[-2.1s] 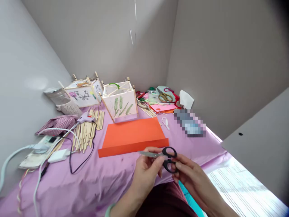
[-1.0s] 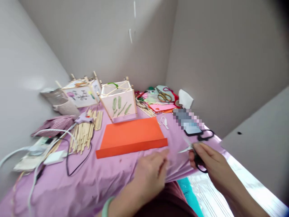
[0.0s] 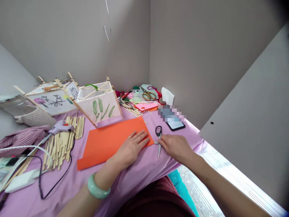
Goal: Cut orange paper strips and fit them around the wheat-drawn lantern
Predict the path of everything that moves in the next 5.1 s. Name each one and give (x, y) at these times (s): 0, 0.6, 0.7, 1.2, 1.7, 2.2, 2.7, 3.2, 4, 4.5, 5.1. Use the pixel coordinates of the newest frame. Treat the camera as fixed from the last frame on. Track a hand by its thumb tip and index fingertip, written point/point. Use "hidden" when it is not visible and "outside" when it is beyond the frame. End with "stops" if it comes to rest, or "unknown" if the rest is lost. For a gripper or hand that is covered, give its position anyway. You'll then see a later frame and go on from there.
black-handled scissors: (160, 140) (157, 141) (159, 142) (155, 142) (153, 143) (151, 145) (152, 146) (152, 141) (151, 145) (146, 148) (141, 149)
left hand: (141, 146)/(151, 139) (147, 148)/(152, 138) (147, 148)/(152, 139) unknown
right hand: (159, 139)/(164, 142) (155, 141)/(160, 143) (156, 142)/(162, 144) (153, 142)/(157, 143) (151, 143)/(156, 145) (149, 145)/(154, 147) (149, 147)/(154, 148) (149, 140)/(155, 141) (148, 146)/(153, 146) (144, 149)/(149, 149) (139, 150)/(144, 151)

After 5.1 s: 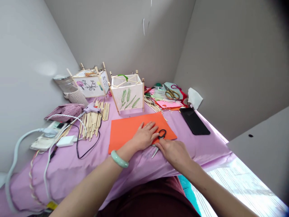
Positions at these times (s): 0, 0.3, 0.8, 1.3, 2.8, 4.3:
black-handled scissors: (159, 143) (160, 142) (157, 140) (153, 142) (148, 145) (135, 149)
left hand: (158, 135)/(159, 129) (151, 137)/(152, 128) (152, 135)/(152, 127) (152, 135)/(152, 127) unknown
right hand: (157, 144)/(162, 145) (158, 142)/(163, 143) (155, 141)/(159, 141) (151, 143)/(155, 143) (145, 146)/(150, 148) (132, 151)/(138, 151)

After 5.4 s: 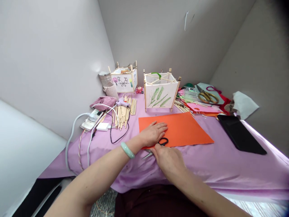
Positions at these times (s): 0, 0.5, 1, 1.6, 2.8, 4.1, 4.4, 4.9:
black-handled scissors: (158, 148) (156, 155) (204, 134) (192, 126) stops
orange paper sheet: (172, 130) (172, 129) (166, 131) stops
orange paper strip: hidden hidden hidden hidden (159, 136) (152, 89) stops
left hand: (164, 134)/(169, 130) (165, 134)/(169, 129) (162, 129)/(163, 127) (159, 145)/(161, 141) (152, 135)/(154, 138) (148, 87)/(145, 91) (147, 88)/(142, 91) (145, 87)/(143, 84)
right hand: (153, 148)/(158, 151) (154, 156)/(158, 159) (206, 136)/(208, 140) (199, 126)/(199, 126) (198, 129)/(195, 129) (178, 83)/(181, 82) stops

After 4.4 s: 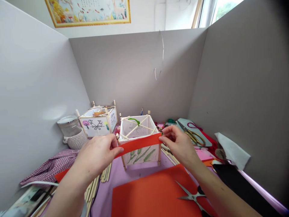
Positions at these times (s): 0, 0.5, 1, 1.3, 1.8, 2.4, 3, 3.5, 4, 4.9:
left hand: (120, 147)/(114, 151) (119, 145)/(116, 138) (117, 144)/(116, 140) (116, 146)/(116, 141) (119, 144)/(119, 137) (118, 144)/(115, 144) (119, 144)/(117, 143) (117, 143)/(116, 146) stops

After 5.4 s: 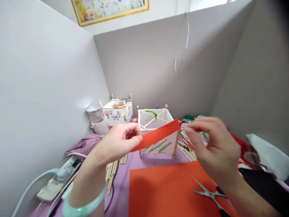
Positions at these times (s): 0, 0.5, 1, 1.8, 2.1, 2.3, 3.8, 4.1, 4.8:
orange paper strip: (149, 139) (165, 183) outside (170, 164) (168, 165) (168, 166) (160, 138) (157, 135) (157, 133)
left hand: (140, 139)/(139, 143) (157, 187)/(159, 197) outside (149, 155)/(152, 162) (153, 168)/(151, 168) (152, 169)/(151, 168) (141, 140)/(138, 140) (138, 137)/(137, 137) (137, 137)/(135, 136)
right hand: (187, 130)/(187, 127) (168, 198)/(168, 181) outside (195, 164)/(191, 159) (191, 164)/(187, 157) (191, 165)/(187, 159) (181, 140)/(180, 137) (178, 137)/(176, 133) (177, 136)/(177, 134)

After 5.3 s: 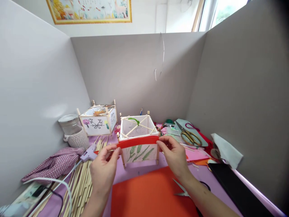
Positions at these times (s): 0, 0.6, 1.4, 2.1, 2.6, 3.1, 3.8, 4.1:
orange paper strip: (138, 142) (139, 140) (139, 143) (139, 141) (139, 141) (139, 142) (146, 200) outside
left hand: (119, 147)/(116, 146) (120, 146)/(117, 146) (119, 147)/(119, 146) (120, 145)/(118, 144) (120, 146)/(118, 146) (119, 147)/(118, 147) (124, 208)/(126, 202) (132, 208)/(126, 187)
right hand: (158, 141)/(158, 141) (160, 139)/(160, 139) (159, 140)/(159, 139) (161, 138)/(160, 139) (161, 138)/(161, 139) (160, 141)/(159, 139) (156, 195)/(150, 183) (159, 211)/(152, 202)

